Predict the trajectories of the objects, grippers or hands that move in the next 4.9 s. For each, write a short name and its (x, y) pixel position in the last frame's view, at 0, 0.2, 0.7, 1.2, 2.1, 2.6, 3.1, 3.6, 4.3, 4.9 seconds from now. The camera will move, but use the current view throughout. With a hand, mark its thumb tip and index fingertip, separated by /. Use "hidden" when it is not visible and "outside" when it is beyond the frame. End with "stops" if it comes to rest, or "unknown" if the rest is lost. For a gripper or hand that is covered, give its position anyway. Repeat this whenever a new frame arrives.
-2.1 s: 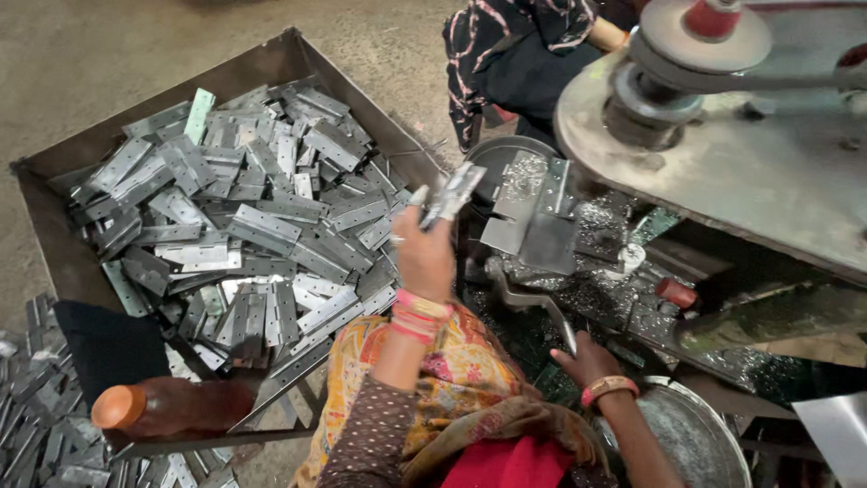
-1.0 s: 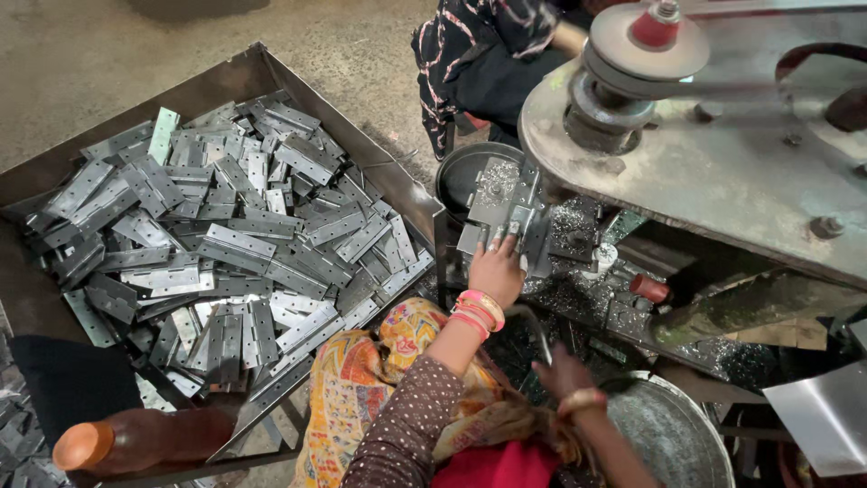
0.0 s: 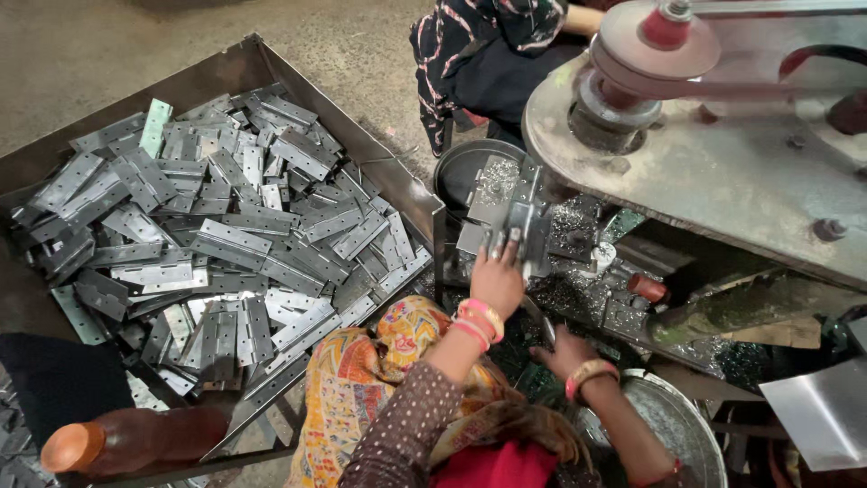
steel hinge: (522, 230) (525, 216) (524, 205) (525, 204) (527, 190) (524, 234) (528, 209) (521, 235) stops
curved metal machine lever: (540, 319) (535, 336) (538, 324) (537, 325) (533, 342) (539, 320) (540, 325) (538, 321) (532, 340) (533, 343)
left hand: (523, 265)/(515, 252) (522, 247)/(516, 242) (520, 259)/(516, 246) (519, 252)/(518, 243) (520, 232)/(522, 220) (517, 286)/(515, 272) (534, 244)/(527, 228) (508, 288)/(493, 261) (519, 262)/(516, 255) (512, 275)/(509, 270)
right hand: (533, 352)/(557, 343) (533, 363)/(550, 363) (531, 359)/(554, 348) (531, 362)/(554, 348) (531, 361)/(549, 359) (547, 331)/(571, 314) (555, 327)/(579, 312) (553, 330)/(573, 313) (526, 366)/(551, 352) (526, 369)/(550, 352)

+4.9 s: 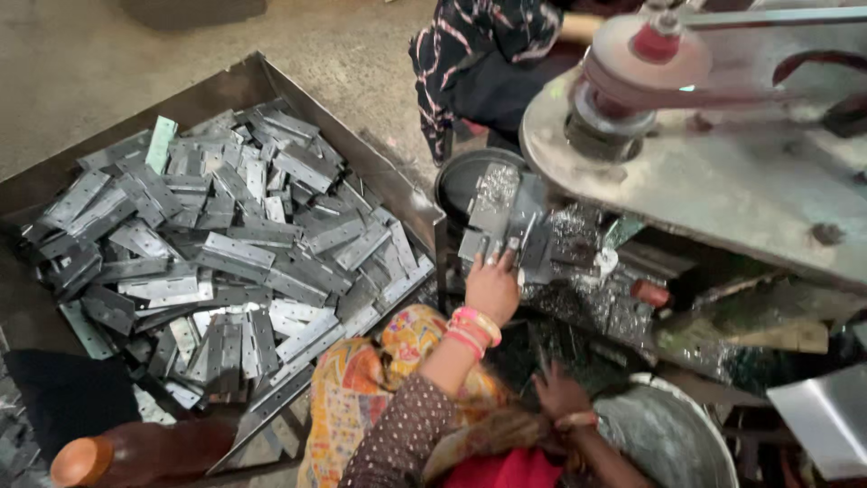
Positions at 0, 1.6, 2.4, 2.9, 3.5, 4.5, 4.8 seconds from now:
steel hinge: (522, 236) (528, 200) (521, 214) hidden hidden hidden hidden
steel hinge: (333, 233) (333, 233) (333, 233) (333, 233) (330, 224) (519, 253) (523, 250)
curved metal machine lever: (538, 350) (539, 342) (549, 345) (568, 339) (567, 339) (543, 329) (541, 326)
left hand: (514, 282)/(511, 277) (524, 251)/(522, 247) (531, 246)/(526, 240) (334, 234)/(333, 219) (338, 234)/(334, 219) (507, 282)/(484, 255) (520, 298)/(510, 275)
right hand: (531, 377)/(555, 359) (536, 367)/(554, 360) (535, 371)/(556, 373) (551, 359)/(568, 342) (556, 363)/(574, 349) (539, 357)/(561, 353) (538, 359)/(559, 352)

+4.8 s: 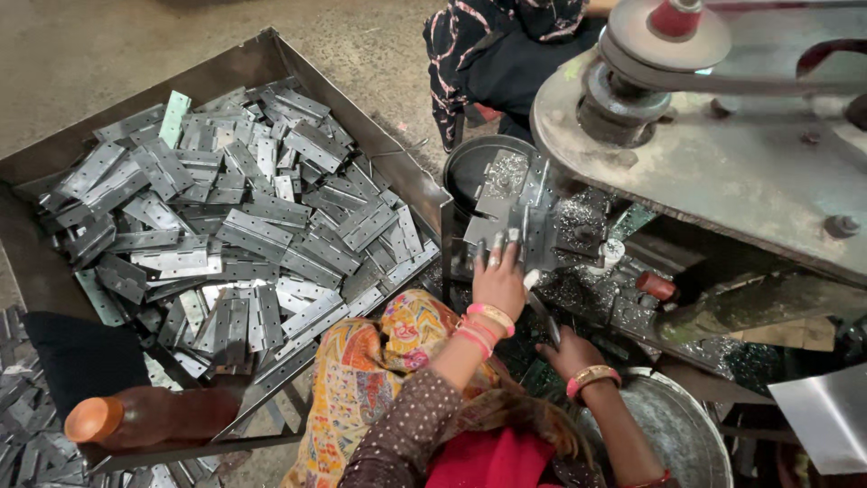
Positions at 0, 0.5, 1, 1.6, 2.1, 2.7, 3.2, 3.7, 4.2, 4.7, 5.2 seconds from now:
steel hinge: (528, 236) (532, 224) (532, 219) (530, 215) (532, 209) (533, 196) (536, 186) (533, 226) (540, 225) (530, 240) (531, 226)
curved metal machine lever: (543, 314) (547, 319) (541, 338) (541, 334) (541, 338) (542, 338) (541, 340) (548, 320) (549, 321) (547, 318) (540, 339)
left hand: (523, 285)/(515, 262) (532, 265)/(526, 250) (523, 269)/(519, 254) (522, 256)/(523, 237) (523, 265)/(520, 250) (530, 246)/(530, 231) (531, 225)/(530, 217) (530, 275)/(528, 260) (549, 257)/(555, 243) (522, 279)/(516, 258) (528, 257)/(526, 244)
right hand: (539, 347)/(561, 342) (542, 347)/(564, 343) (533, 359)/(553, 354) (534, 357)/(552, 351) (534, 364)/(549, 352) (533, 361)/(551, 358) (535, 357)/(553, 355) (563, 323)/(588, 312) (566, 323)/(591, 312) (562, 325)/(582, 315) (528, 362)/(551, 348)

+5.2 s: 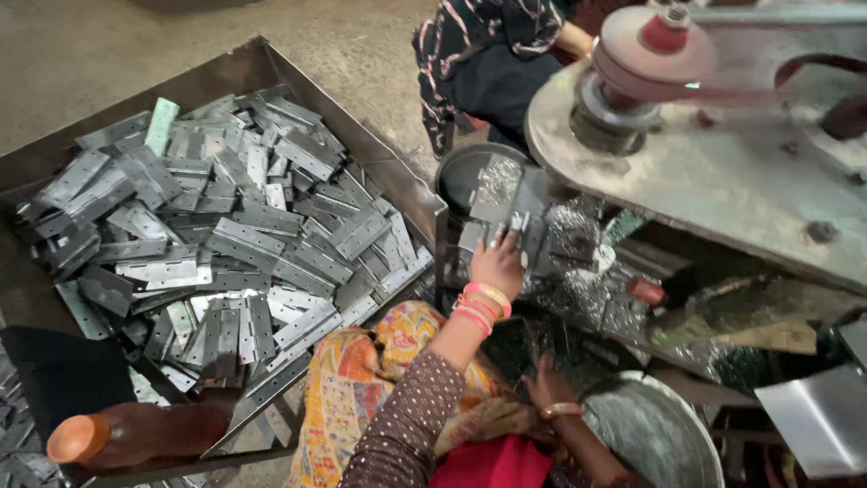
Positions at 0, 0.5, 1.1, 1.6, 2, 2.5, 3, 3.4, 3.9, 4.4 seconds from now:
steel hinge: (526, 233) (526, 227) (529, 218) (529, 213) (528, 218) (529, 206) (530, 200) (433, 244) hidden hidden
curved metal machine lever: (534, 344) (536, 336) (536, 343) (541, 332) (537, 332) (537, 343) (540, 345) (557, 320) (573, 332) (571, 329)
left hand: (521, 263)/(519, 251) (520, 257)/(521, 243) (524, 250)/(525, 240) (527, 245)/(525, 242) (523, 252)/(519, 243) (523, 260)/(524, 251) (526, 244)/(526, 238) (434, 251)/(432, 236) (349, 227)/(350, 218) (355, 225)/(351, 218)
right hand: (522, 368)/(544, 354) (534, 364)/(550, 359) (532, 366)/(548, 354) (535, 356)/(555, 349) (534, 361)/(555, 349) (527, 366)/(545, 356) (531, 368)/(547, 367) (556, 353)/(580, 347) (563, 358)/(583, 343) (562, 358)/(583, 345)

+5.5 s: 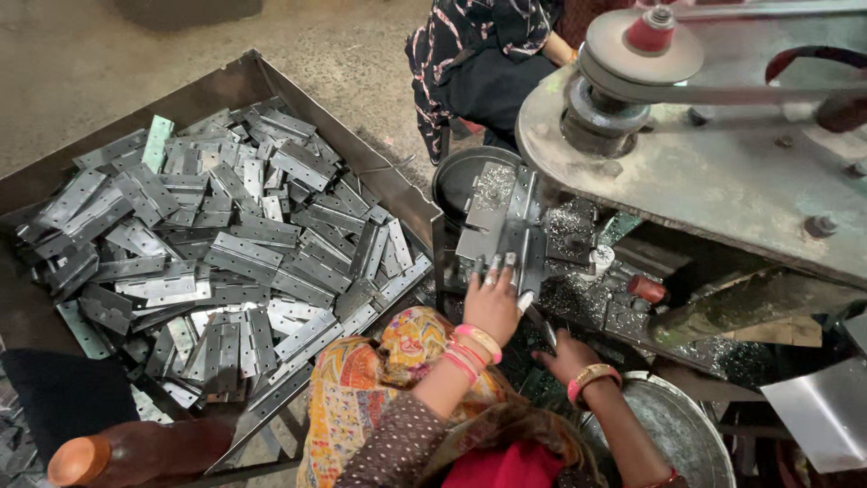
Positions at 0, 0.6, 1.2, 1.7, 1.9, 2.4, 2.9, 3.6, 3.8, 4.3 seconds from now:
steel hinge: (522, 258) (525, 238) (524, 225) (524, 208) (524, 208) (526, 201) (523, 256) (500, 243) (515, 241) (521, 227)
curved metal machine lever: (543, 325) (537, 347) (538, 345) (537, 343) (539, 347) (538, 349) (541, 323) (544, 327) (542, 327) (536, 343)
left hand: (518, 293)/(507, 277) (516, 265)/(509, 261) (519, 255)/(517, 246) (526, 250)/(525, 235) (521, 261)/(521, 247) (520, 238)/(520, 234) (517, 295)/(516, 282) (522, 271)/(518, 266) (512, 274)/(494, 258) (511, 249)/(506, 224)
right hand: (534, 355)/(560, 343) (532, 376)/(548, 368) (531, 370)/(547, 365) (537, 367)/(555, 363) (531, 373)/(549, 366) (530, 372)/(547, 364) (551, 331)/(576, 315) (562, 330)/(584, 315) (559, 329)/(579, 316) (532, 363)/(554, 346)

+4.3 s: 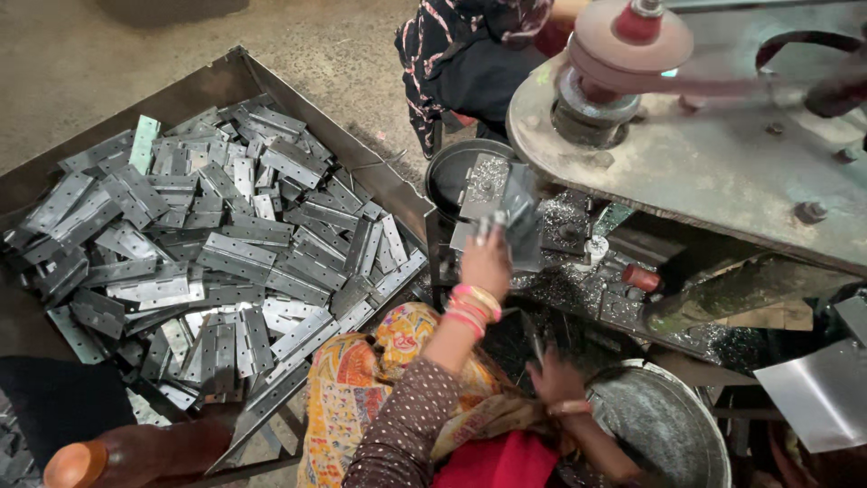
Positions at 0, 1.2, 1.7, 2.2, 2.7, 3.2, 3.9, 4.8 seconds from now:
steel hinge: (515, 220) (517, 216) (519, 213) (518, 219) (518, 209) (516, 209) (518, 211) (518, 201)
curved metal machine lever: (532, 335) (535, 317) (538, 318) (537, 322) (539, 314) (534, 325) stops
left hand: (506, 242)/(500, 217) (523, 240)/(514, 224) (515, 254)/(515, 245) (514, 263)/(510, 251) (514, 254)/(509, 252) (508, 251)/(508, 247) (512, 254)/(506, 250) (515, 247)/(514, 240)

